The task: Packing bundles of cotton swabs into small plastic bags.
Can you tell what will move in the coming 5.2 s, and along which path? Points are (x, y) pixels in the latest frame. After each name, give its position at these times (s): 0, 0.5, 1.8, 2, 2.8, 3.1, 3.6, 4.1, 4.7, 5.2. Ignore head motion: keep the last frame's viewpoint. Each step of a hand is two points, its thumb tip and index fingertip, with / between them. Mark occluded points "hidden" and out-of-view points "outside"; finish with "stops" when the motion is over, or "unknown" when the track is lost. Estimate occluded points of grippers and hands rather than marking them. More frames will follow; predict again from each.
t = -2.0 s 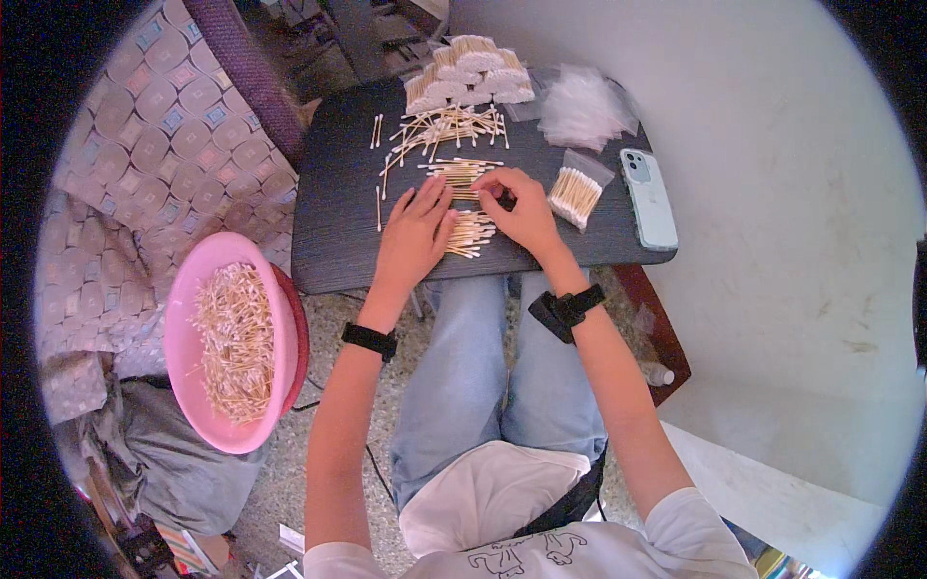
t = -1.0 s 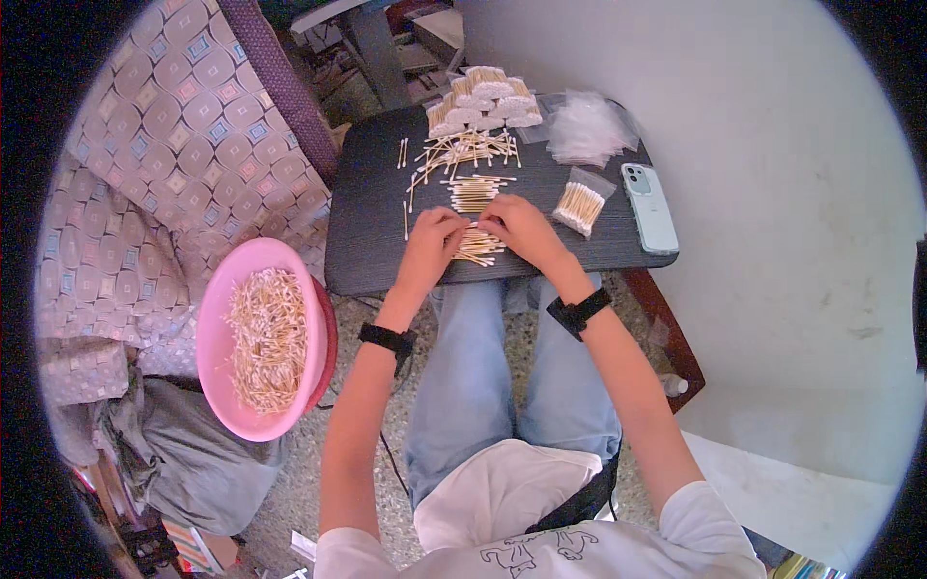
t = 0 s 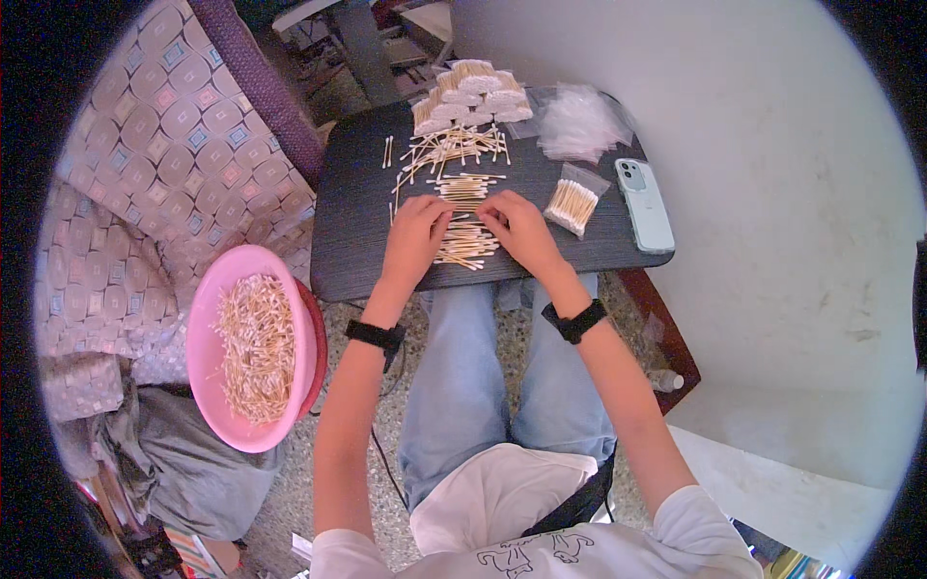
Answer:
left hand: (448, 220)/(450, 211) (452, 244)/(452, 220) (454, 243)/(453, 216) (456, 243)/(456, 216) (454, 242)/(446, 205) (452, 240)/(442, 206) (452, 239)/(442, 207) (445, 237)/(439, 227) (440, 234)/(433, 219) (444, 240)/(447, 221)

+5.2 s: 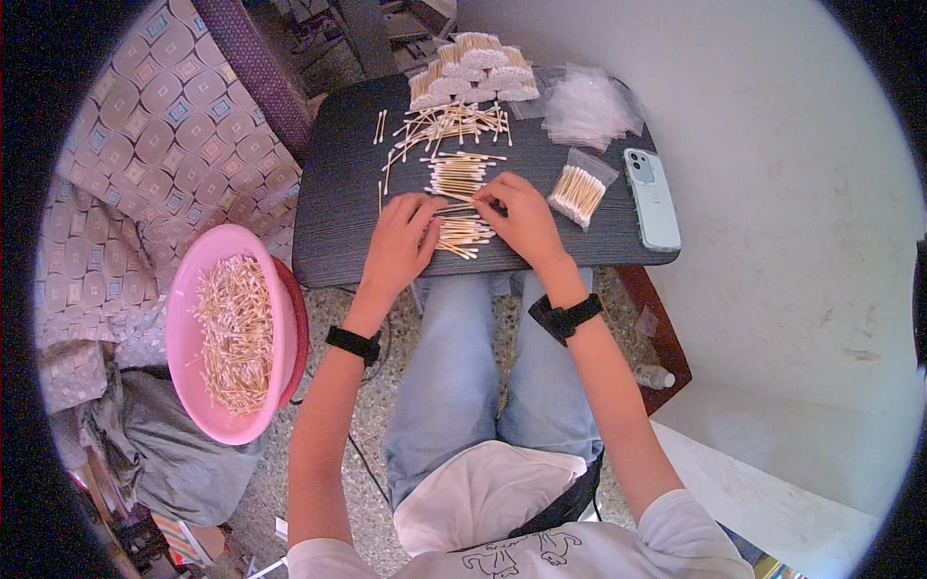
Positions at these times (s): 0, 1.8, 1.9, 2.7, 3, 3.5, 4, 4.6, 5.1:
left hand: (436, 224)/(440, 204) (440, 221)/(441, 190) (440, 221)/(441, 189) (430, 212)/(436, 185) (429, 224)/(437, 194) (448, 278)/(445, 239) (450, 291)/(443, 250) stops
right hand: (477, 202)/(479, 195) (486, 196)/(473, 187) (486, 194)/(475, 185) (459, 262)/(451, 239) (468, 252)/(462, 242) (472, 265)/(465, 250) (477, 285)/(466, 254) (481, 293)/(467, 254) (477, 285)/(465, 246)

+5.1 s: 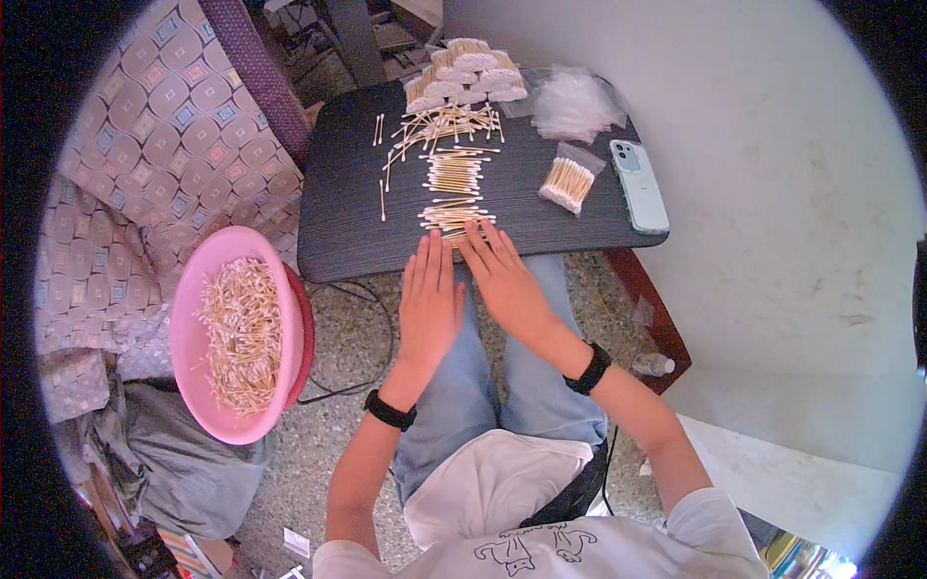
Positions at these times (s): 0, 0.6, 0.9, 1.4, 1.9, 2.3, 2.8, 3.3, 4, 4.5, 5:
left hand: (457, 285)/(444, 239) (457, 275)/(447, 233) (458, 276)/(449, 231) (457, 269)/(445, 222) (458, 271)/(447, 224) (454, 267)/(449, 217) (448, 261)/(448, 211) (452, 263)/(447, 209) (451, 262)/(449, 223) (455, 263)/(446, 219) (462, 267)/(442, 216)
right hand: (478, 275)/(465, 238) (480, 275)/(469, 238) (490, 265)/(494, 223) (467, 262)/(462, 217) (469, 265)/(460, 224) (459, 269)/(460, 218) (454, 266)/(460, 207) (456, 257)/(462, 208) (478, 257)/(468, 225) (475, 255)/(467, 221) (470, 271)/(467, 226)

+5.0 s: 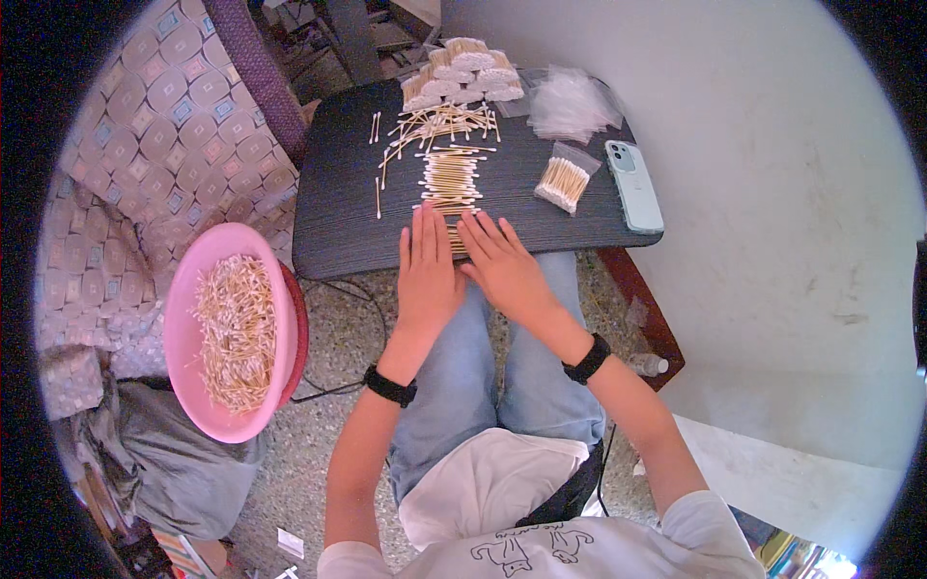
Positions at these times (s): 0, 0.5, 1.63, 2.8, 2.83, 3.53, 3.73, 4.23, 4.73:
left hand: (457, 266)/(437, 214) (452, 277)/(442, 232) (454, 277)/(440, 228) (451, 267)/(440, 232) (452, 267)/(441, 232) (458, 267)/(436, 223) (458, 278)/(440, 233) (456, 275)/(440, 230) (454, 238)/(439, 197)
right hand: (465, 269)/(462, 225) (467, 276)/(464, 229) (465, 281)/(467, 232) (475, 268)/(470, 251) (476, 267)/(471, 250) (475, 249)/(466, 229) (475, 268)/(468, 233) (467, 272)/(467, 228) (462, 243)/(466, 202)

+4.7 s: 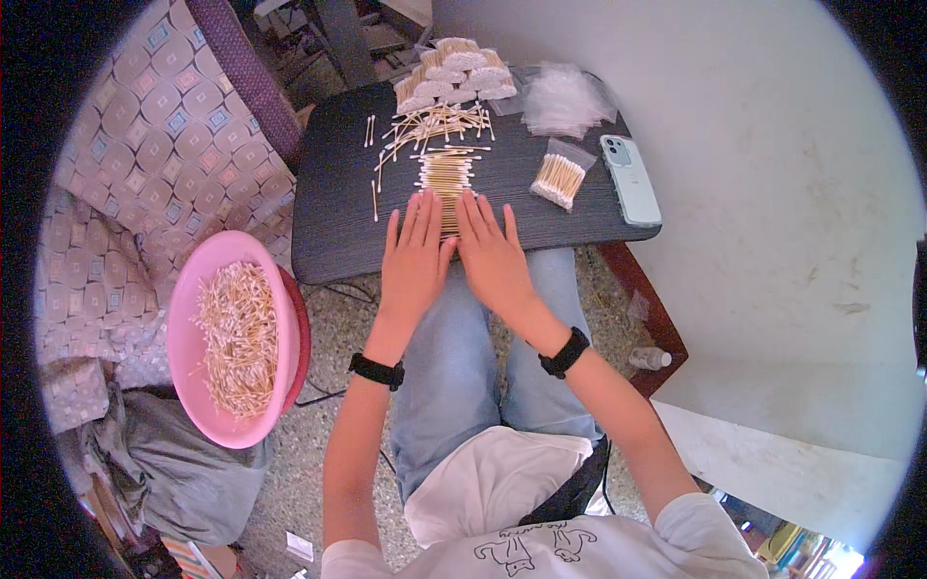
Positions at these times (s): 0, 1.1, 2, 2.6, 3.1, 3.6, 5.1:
bunch of wooden cotton swabs: (448, 220) (443, 219) (444, 215) (450, 218) (447, 220) (449, 222) (473, 304)
left hand: (451, 239)/(435, 198) (439, 241)/(428, 203) (436, 238)/(411, 200) (443, 243)/(434, 204) (434, 240)/(438, 207) (438, 236)/(440, 217) (480, 305)/(465, 271)
right hand: (460, 243)/(462, 202) (454, 239)/(454, 199) (456, 238)/(475, 194) (455, 242)/(459, 201) (461, 231)/(457, 201) (458, 231)/(459, 223) (493, 308)/(488, 298)

